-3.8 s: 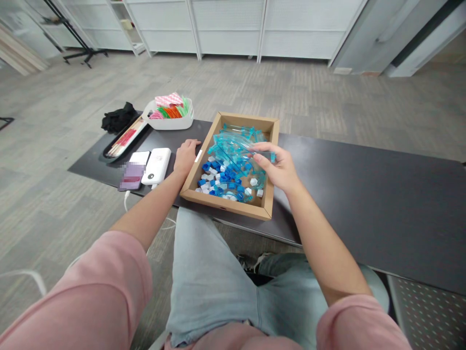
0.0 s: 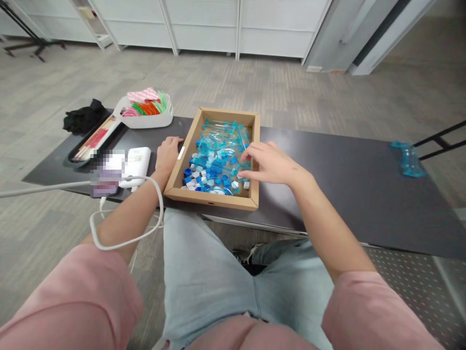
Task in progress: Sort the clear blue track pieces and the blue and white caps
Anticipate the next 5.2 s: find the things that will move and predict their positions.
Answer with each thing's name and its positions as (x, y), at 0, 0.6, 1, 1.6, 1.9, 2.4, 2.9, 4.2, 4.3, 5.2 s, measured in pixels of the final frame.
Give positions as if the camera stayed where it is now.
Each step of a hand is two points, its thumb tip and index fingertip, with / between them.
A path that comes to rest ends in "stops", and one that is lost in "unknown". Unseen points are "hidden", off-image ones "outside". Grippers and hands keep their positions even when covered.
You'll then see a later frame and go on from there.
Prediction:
clear blue straight track piece: (224, 154) (220, 151) (230, 129) (223, 159) (222, 162) (221, 152) (225, 150) (257, 123) (256, 123) (267, 121)
clear blue straight track piece: hidden hidden hidden hidden hidden hidden (217, 166) (202, 134) (203, 125) (212, 136)
left hand: (181, 148)/(184, 141) (181, 149)/(183, 141) (180, 150)/(183, 141) (180, 149)/(184, 142) (181, 149)/(184, 141) (179, 149)/(183, 141) (180, 149)/(183, 141) (195, 96)/(199, 112) (192, 83)/(198, 102) (210, 112)/(207, 118)
right hand: (240, 174)/(243, 166) (233, 160)/(235, 159) (241, 146)/(243, 142) (229, 171)/(235, 165) (236, 169)/(234, 168) (230, 163)/(230, 164) (233, 153)/(232, 147) (283, 119)/(274, 132) (277, 122)/(273, 133) (276, 127)/(283, 130)

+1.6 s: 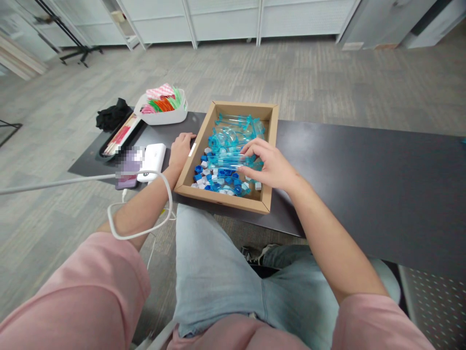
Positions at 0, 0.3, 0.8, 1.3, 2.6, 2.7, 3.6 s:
clear blue straight track piece: (233, 157) (232, 161) (231, 150) (235, 148) (272, 117) (271, 117) (284, 115)
clear blue straight track piece: hidden hidden hidden (226, 165) (211, 132) (213, 122) (223, 133)
left hand: (193, 146)/(197, 138) (194, 145)/(197, 138) (192, 146)/(197, 138) (193, 145)/(196, 137) (204, 91)/(209, 108) (202, 76)/(210, 97) (221, 107)/(219, 113)
right hand: (239, 171)/(246, 164) (247, 168)/(245, 167) (240, 162)/(240, 163) (243, 152)/(243, 145) (304, 112)/(292, 127) (296, 116)/(291, 129) (295, 121)/(304, 125)

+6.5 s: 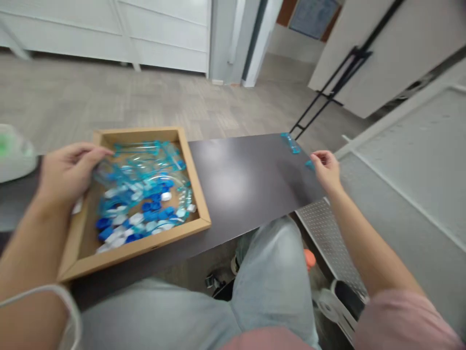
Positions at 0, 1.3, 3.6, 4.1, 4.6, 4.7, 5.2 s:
clear blue straight track piece: (116, 177) (138, 153) (312, 173) stops
left hand: (109, 143)/(107, 154) (92, 151)/(97, 160) unknown
right hand: (309, 155)/(311, 156) (161, 153)/(159, 145) (316, 186)/(316, 181) (317, 185)/(315, 180) (317, 182)/(323, 177) (305, 179)/(311, 171) (172, 176)/(173, 167)

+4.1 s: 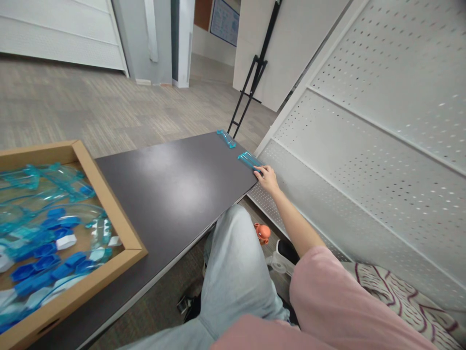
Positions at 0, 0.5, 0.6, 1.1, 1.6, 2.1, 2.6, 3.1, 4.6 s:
clear blue curved track piece: hidden hidden hidden (63, 195) (68, 198) (78, 168) (74, 168) (56, 192) (74, 202)
clear blue curved track piece: hidden hidden hidden hidden hidden hidden (5, 211) outside outside
right hand: (255, 171)/(253, 168) (252, 169)/(257, 163) (242, 170)/(246, 161) (66, 212)/(69, 198) (33, 194)/(58, 187) (64, 163)/(77, 156) (63, 161)/(71, 155) (51, 193)/(26, 171) (65, 205)/(81, 194)

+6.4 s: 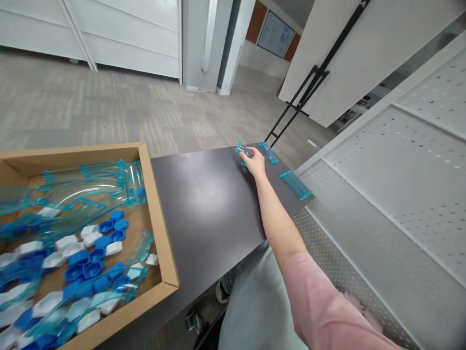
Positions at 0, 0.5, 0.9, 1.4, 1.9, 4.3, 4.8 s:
clear blue curved track piece: hidden hidden hidden outside outside (240, 155) (243, 155)
right hand: (240, 152)/(243, 148) (246, 155)/(248, 154) (249, 151)/(252, 151) (209, 151)/(211, 152) (115, 207)/(114, 200) (234, 164)/(235, 160) (241, 162)/(241, 160)

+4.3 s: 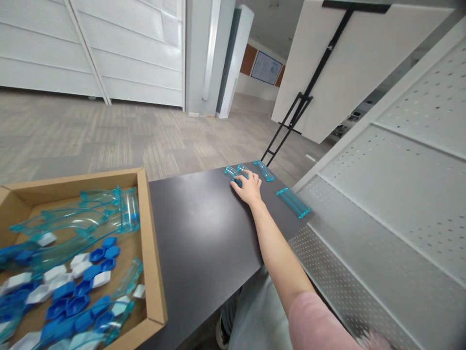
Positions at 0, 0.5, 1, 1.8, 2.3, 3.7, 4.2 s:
clear blue straight track piece: hidden hidden hidden (96, 236) (112, 191) (278, 212) (283, 206)
right hand: (230, 184)/(230, 180) (236, 182)/(237, 180) (236, 182)/(237, 178) (118, 237)/(118, 235) (123, 194)/(137, 195) (282, 229)/(275, 220) (284, 224)/(282, 215)

